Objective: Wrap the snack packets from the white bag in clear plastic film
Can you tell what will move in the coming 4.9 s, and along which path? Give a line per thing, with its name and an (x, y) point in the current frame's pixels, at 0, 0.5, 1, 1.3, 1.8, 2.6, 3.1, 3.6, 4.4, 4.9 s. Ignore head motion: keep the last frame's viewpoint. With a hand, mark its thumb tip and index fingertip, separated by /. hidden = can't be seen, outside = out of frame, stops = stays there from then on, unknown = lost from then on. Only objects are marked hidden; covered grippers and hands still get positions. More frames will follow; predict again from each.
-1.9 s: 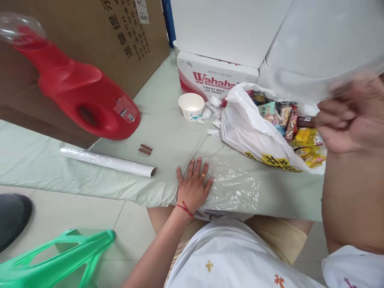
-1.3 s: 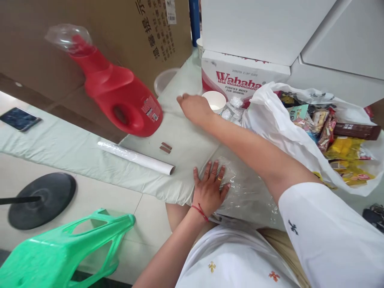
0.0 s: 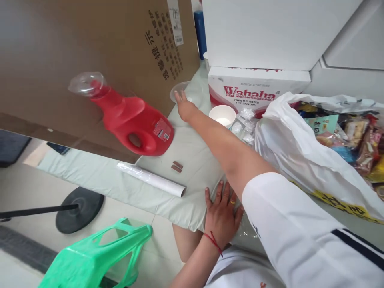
clear plastic bowl: (181, 93) (219, 218) (383, 162) outside outside stops
clear plastic film sheet: (247, 224) (247, 224) (247, 224) (247, 224) (260, 210) (259, 210) (267, 209) (266, 213) stops
long red snack bars: (369, 148) (369, 148) (369, 148) (369, 148) (369, 148) (369, 148) (369, 148) (369, 148) outside outside
left hand: (240, 207)/(238, 188) (237, 203)/(234, 189) (242, 203)/(236, 185) (242, 202)/(237, 184) (242, 202)/(235, 183) (245, 191)/(235, 174) (243, 183)/(235, 168) (247, 188)/(235, 173) (247, 186)/(235, 170) (247, 186)/(236, 169)
right hand: (180, 109)/(179, 111) (274, 222)/(262, 224) unknown

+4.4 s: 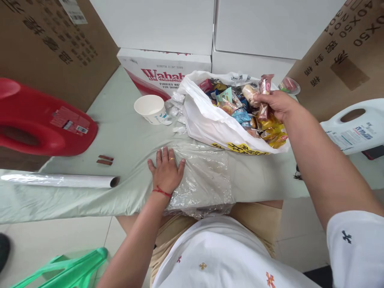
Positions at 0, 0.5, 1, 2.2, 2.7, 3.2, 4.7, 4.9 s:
long red snack bars: (265, 96) (312, 99) (194, 181) (189, 174) stops
small brown snack packet: hidden (258, 110) (258, 110) (258, 110) (259, 106) hidden (200, 177) (200, 177)
left hand: (182, 160)/(172, 150) (182, 160)/(173, 149) (178, 159)/(172, 149) (183, 160)/(172, 149) (183, 159)/(173, 148) (183, 159)/(173, 148) (173, 145)/(171, 148) (192, 144)/(190, 148)
right hand: (252, 99)/(255, 100) (288, 88)/(284, 100) (188, 173)/(195, 171) (192, 178)/(193, 165) (255, 89)/(262, 100) unknown

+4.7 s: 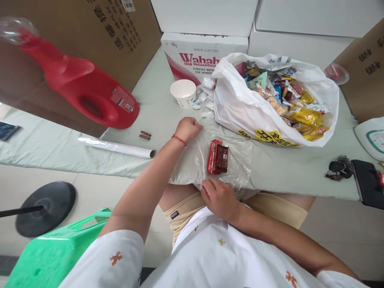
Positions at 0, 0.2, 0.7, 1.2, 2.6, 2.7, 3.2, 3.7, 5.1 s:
clear plastic film sheet: (222, 158) (229, 164) (240, 167) (233, 163) (222, 162) (222, 161) (224, 156) (220, 168) (211, 161)
long red snack bars: (213, 157) (213, 157) (217, 162) (214, 154) (214, 162) (213, 159) (218, 161) (215, 168) (210, 162)
left hand: (201, 128)/(199, 130) (218, 128)/(216, 132) (223, 140)/(223, 143) (231, 168)/(231, 155) (216, 170)/(224, 154) (207, 162)/(214, 149) (224, 146)/(226, 150) (225, 160)/(228, 150) (209, 159)/(206, 153)
right hand: (203, 188)/(203, 190) (225, 191)/(224, 195) (258, 159)/(252, 159) (230, 142)/(229, 142) (218, 158)/(213, 160) (215, 161)/(211, 158) (215, 185)/(211, 179) (235, 191)/(227, 183) (210, 153)/(208, 154)

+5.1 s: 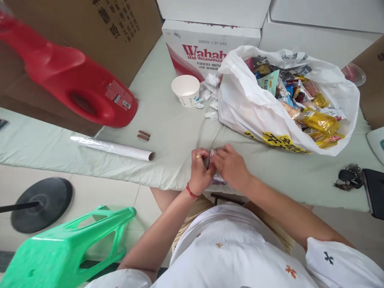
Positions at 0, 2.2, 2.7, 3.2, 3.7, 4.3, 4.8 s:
clear plastic film sheet: (215, 166) (352, 72) stops
crumpled piece of clear plastic film: (212, 115) (212, 115) (212, 99) (227, 128) (248, 167) (255, 169) (251, 170)
left hand: (212, 164)/(209, 157) (206, 150)/(207, 157) (213, 107)/(215, 103) unknown
right hand: (214, 158)/(211, 158) (321, 165)/(313, 164) (303, 195)/(299, 192) (248, 176)/(246, 166) (250, 176)/(249, 169) (275, 166)/(268, 169) (263, 169)/(257, 171)

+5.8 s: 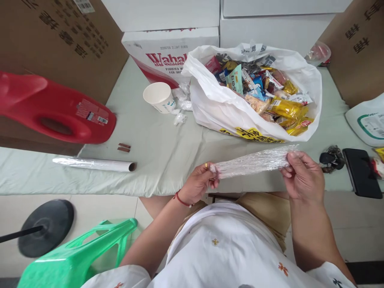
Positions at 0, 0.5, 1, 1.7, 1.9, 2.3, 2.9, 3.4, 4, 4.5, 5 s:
crumpled piece of clear plastic film: (252, 163) (249, 170) (248, 161) (244, 166) (239, 164) (232, 173) (232, 172) (228, 174) (231, 176) (249, 182) (248, 199)
left hand: (218, 173)/(215, 172) (218, 173)/(211, 172) (252, 181)/(249, 178) (233, 160)/(231, 166) (229, 160)/(226, 165) (216, 158)/(217, 166) (217, 165)/(215, 172) (210, 159)/(211, 168) (218, 171)/(216, 182) (240, 189)/(232, 192) (227, 176)/(235, 189)
right hand: (288, 153)/(292, 158) (283, 156)/(286, 159) (252, 154)/(260, 159) (255, 161)/(254, 165) (264, 157)/(255, 160) (249, 156)/(246, 160) (252, 151)/(244, 157) (240, 177)/(242, 178) (241, 188)/(244, 187) (248, 185)/(248, 184) (257, 200)/(253, 196)

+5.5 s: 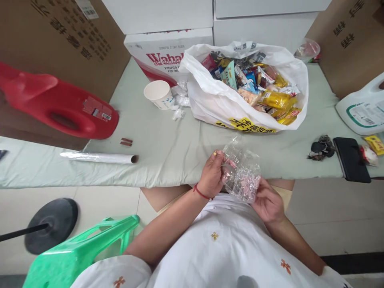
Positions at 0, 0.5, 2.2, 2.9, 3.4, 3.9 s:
crumpled piece of clear plastic film: (241, 170) (230, 165) (213, 163) (211, 159) stops
left hand: (225, 148)/(223, 161) (212, 152)/(213, 159) unknown
right hand: (252, 191)/(252, 187) (225, 166)/(225, 169) (221, 164)/(222, 167) (212, 167)/(213, 168) stops

